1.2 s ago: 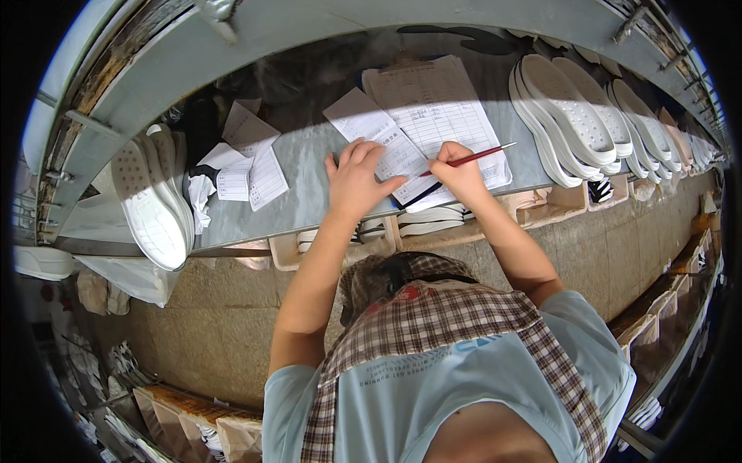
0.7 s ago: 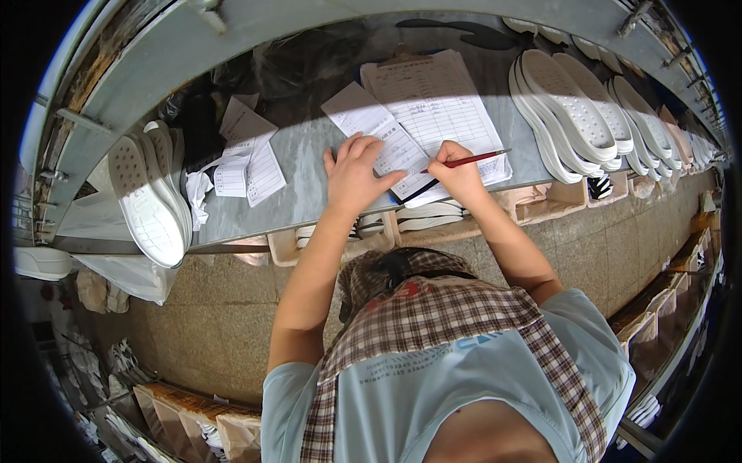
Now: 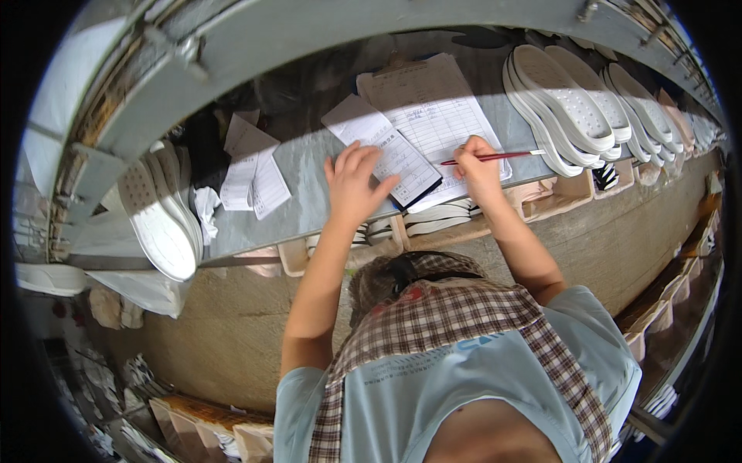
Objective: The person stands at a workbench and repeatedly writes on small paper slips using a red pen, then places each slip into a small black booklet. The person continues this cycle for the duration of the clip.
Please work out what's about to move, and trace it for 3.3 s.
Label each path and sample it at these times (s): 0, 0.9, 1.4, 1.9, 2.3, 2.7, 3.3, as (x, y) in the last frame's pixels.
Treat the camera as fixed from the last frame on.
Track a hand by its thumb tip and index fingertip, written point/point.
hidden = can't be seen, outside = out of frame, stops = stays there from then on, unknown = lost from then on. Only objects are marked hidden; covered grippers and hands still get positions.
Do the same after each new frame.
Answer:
red pen: (487, 157) (521, 279) (590, 333) (651, 317) (689, 289) (706, 266) (719, 229)
thin dark blue booklet: (421, 192) (470, 258) (576, 306) (648, 293) (684, 269) (701, 250) (714, 217)
left hand: (400, 183)/(380, 154) (443, 302)/(456, 297) (562, 325)/(579, 316) (554, 219)/(543, 219) (583, 212)/(581, 210) (652, 209)/(648, 207) (684, 198)/(681, 197)
right hand: (454, 152)/(464, 158) (513, 250)/(479, 254) (588, 314)/(588, 307) (654, 300)/(654, 297) (690, 272)/(690, 270) (706, 253)/(705, 251) (718, 219)/(717, 217)

